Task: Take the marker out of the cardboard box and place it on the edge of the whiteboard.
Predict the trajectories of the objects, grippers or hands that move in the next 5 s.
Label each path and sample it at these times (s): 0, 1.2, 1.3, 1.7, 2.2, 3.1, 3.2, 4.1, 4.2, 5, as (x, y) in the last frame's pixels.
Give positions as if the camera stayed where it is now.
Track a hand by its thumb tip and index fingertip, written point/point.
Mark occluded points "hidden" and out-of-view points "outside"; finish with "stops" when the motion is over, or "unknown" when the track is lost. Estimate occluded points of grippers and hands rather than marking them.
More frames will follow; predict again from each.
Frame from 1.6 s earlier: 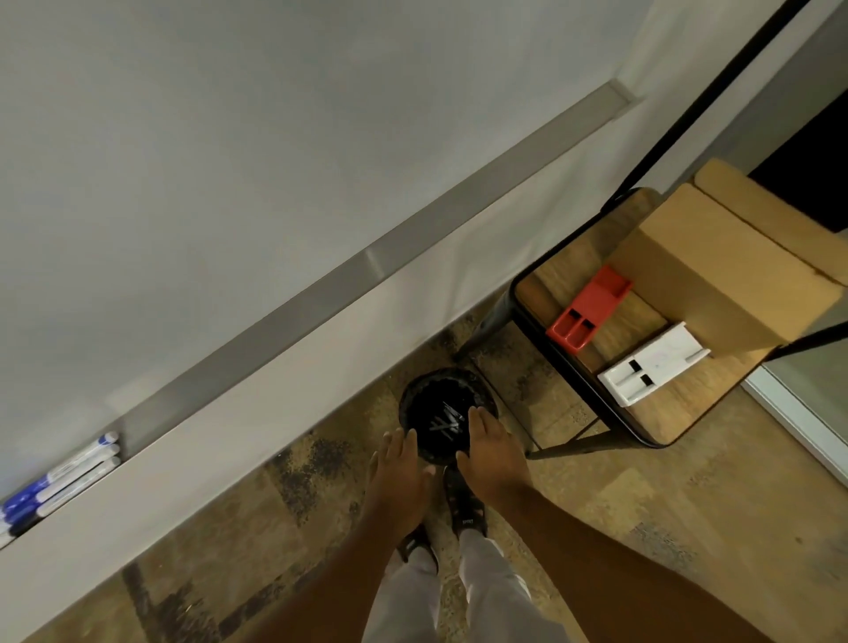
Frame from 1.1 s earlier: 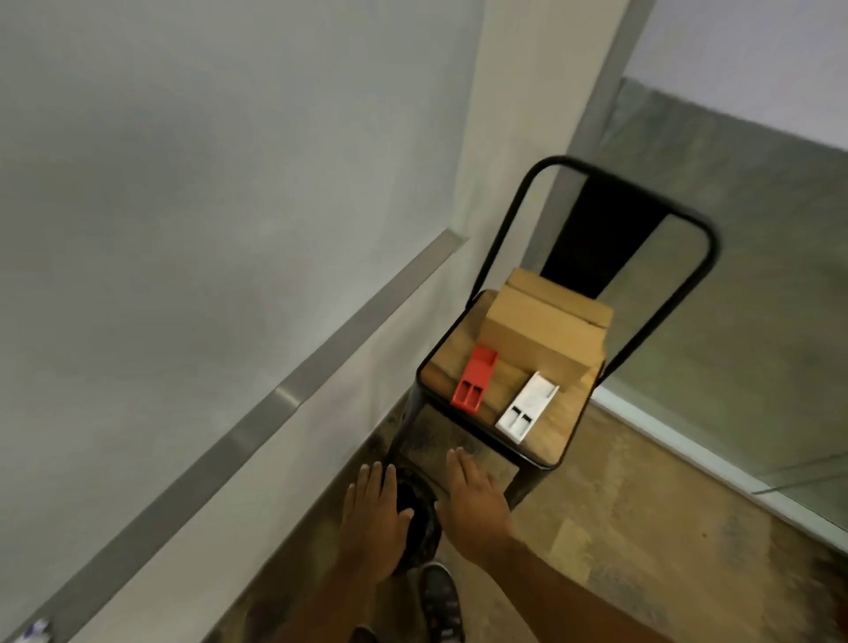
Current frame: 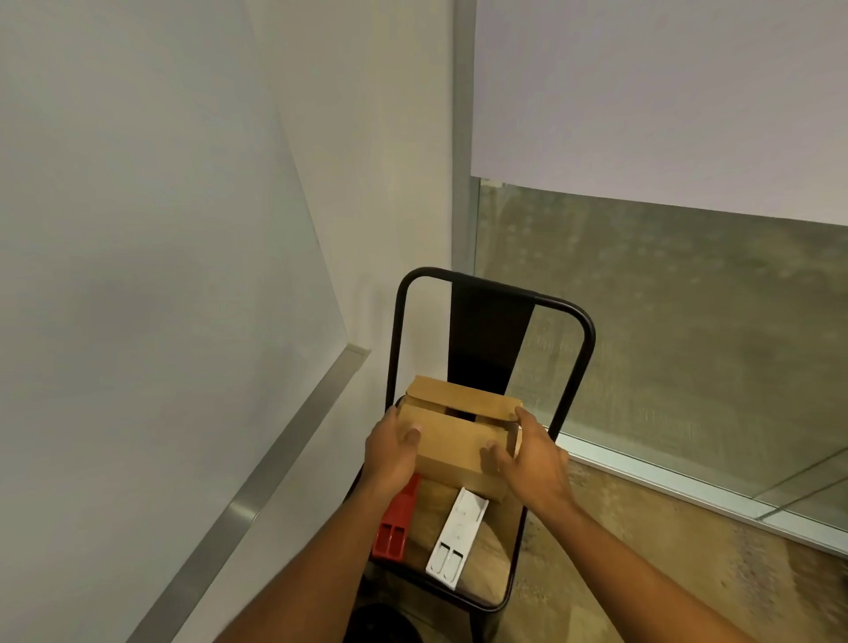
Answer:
pair of blue-capped markers: hidden hidden hidden hidden (450, 441) (425, 434) (427, 429) (443, 390) (462, 394) (486, 378)
red-capped marker: hidden hidden hidden hidden (456, 450) hidden hidden hidden (459, 402) (469, 378)
left hand: (415, 421)/(404, 409) (430, 441)/(422, 426) (451, 449)/(427, 411) (440, 434)/(421, 408) (417, 410)/(418, 398) (407, 410)/(405, 395) (405, 411)/(403, 397) (405, 404)/(411, 403) (409, 405)/(413, 408) (370, 400)/(374, 400)
right hand: (490, 440)/(519, 409) (471, 478)/(473, 483) (457, 468)/(461, 457) (454, 455)/(473, 455) (546, 463)/(542, 463) (444, 450)/(442, 432) (438, 450)/(437, 435) (463, 404)/(465, 399) (477, 409)/(480, 399) (486, 397)/(486, 394)

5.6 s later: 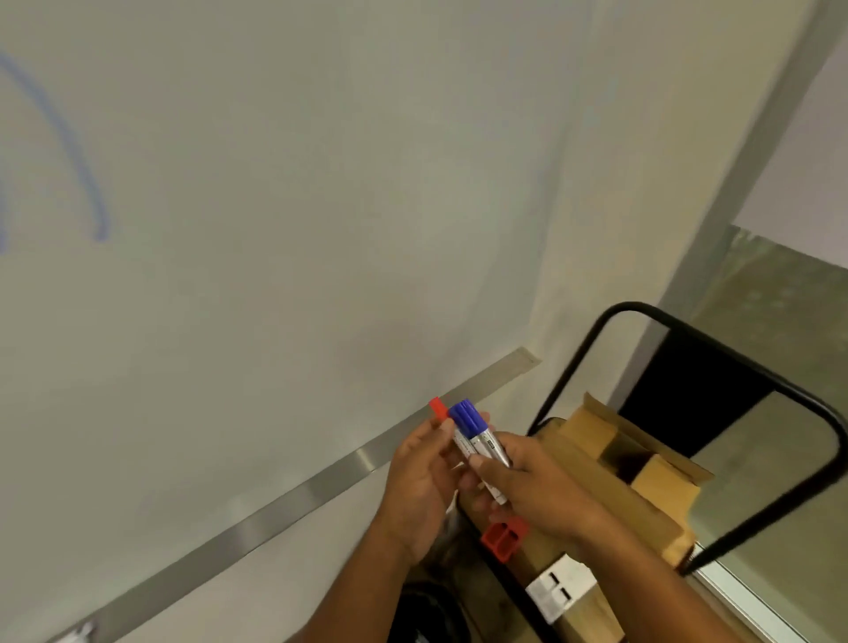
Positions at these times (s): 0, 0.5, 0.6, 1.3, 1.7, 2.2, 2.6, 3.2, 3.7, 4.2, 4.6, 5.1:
pair of blue-capped markers: (482, 436) (257, 525) (206, 554) (139, 597) (155, 601) (145, 603) (135, 612) stops
red-capped marker: (458, 437) (224, 545) (178, 580) outside outside outside outside (167, 573) (161, 576) (147, 586) (137, 591) (139, 591)
left hand: (450, 422)/(472, 417) (227, 525)/(253, 506) (176, 552)/(199, 530) outside outside outside outside/(91, 641) outside outside outside outside (230, 614)/(181, 566)
right hand: (474, 451)/(462, 444) (225, 560)/(239, 539) (205, 574)/(224, 560) (165, 584)/(158, 576) (176, 583)/(174, 581) (168, 574)/(171, 572) outside (197, 559)/(187, 567) (192, 555)/(193, 567) (176, 571)/(184, 571) (161, 581)/(175, 575) (251, 572)/(278, 513)

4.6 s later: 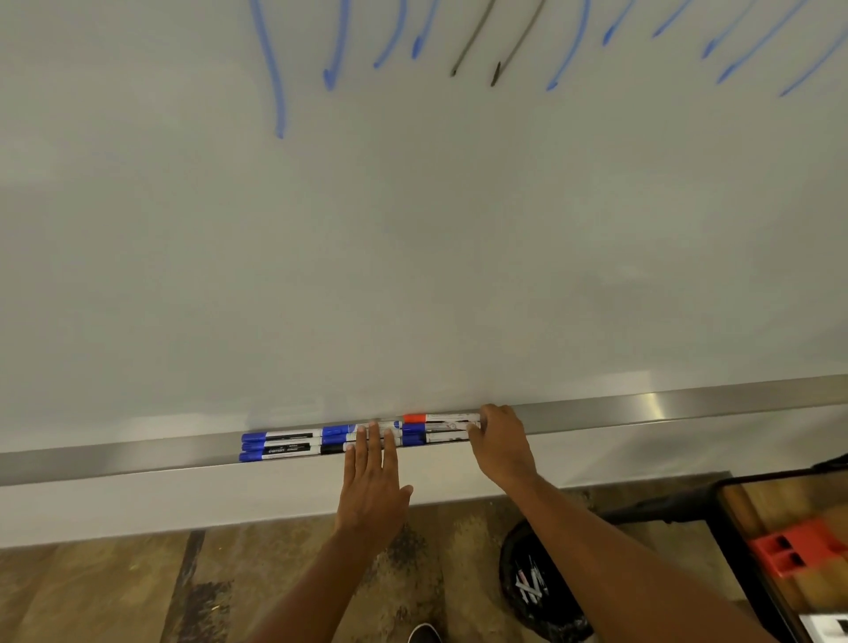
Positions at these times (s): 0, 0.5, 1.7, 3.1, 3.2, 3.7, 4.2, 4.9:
red whiteboard eraser: (798, 546) (798, 546) hidden (815, 545) (816, 547) (752, 520) (603, 436) (524, 416)
left hand: (413, 478)/(381, 427) (528, 476)/(500, 419) outside (829, 577)/(796, 537) (828, 573)/(800, 541) (761, 528)/(751, 506) (602, 472)/(601, 423) (531, 471)/(523, 416)
right hand: (472, 421)/(478, 422) (565, 455)/(590, 418) outside outside outside (791, 549)/(790, 495) (627, 473)/(631, 426) (558, 430)/(555, 400)

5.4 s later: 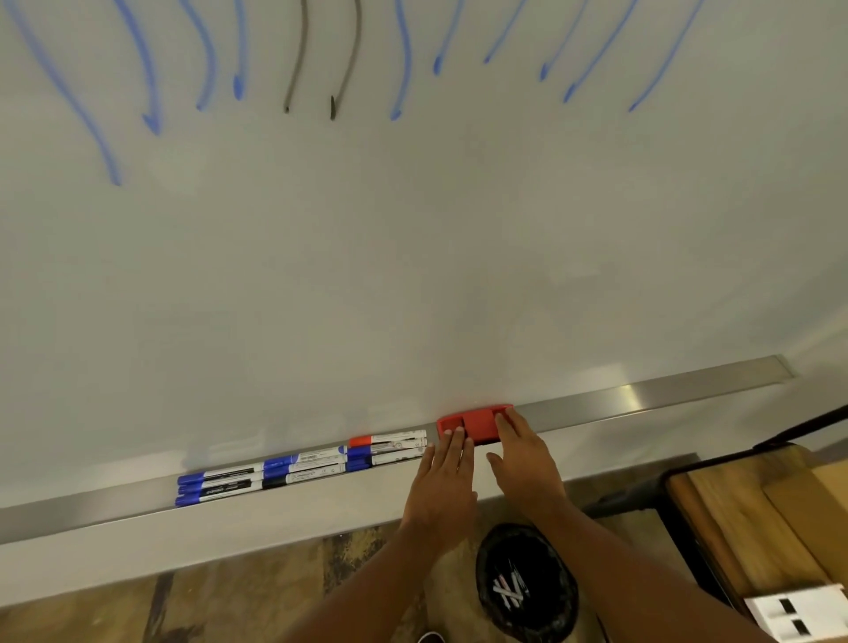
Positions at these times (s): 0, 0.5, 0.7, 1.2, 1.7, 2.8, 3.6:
white whiteboard eraser: (799, 615) (799, 615) (799, 615) (804, 620) (792, 616) (568, 408) (557, 408)
left hand: (477, 485)/(465, 433) (528, 486)/(507, 431) (588, 504)/(568, 447) (772, 611)/(747, 538) outside/(757, 577) (581, 472)/(577, 414) (555, 473)/(550, 418)
right hand: (486, 454)/(500, 415) (549, 469)/(572, 433) (621, 495)/(640, 458) (843, 636)/(831, 563) (833, 631)/(806, 580) (598, 425)/(587, 391) (565, 443)/(570, 395)

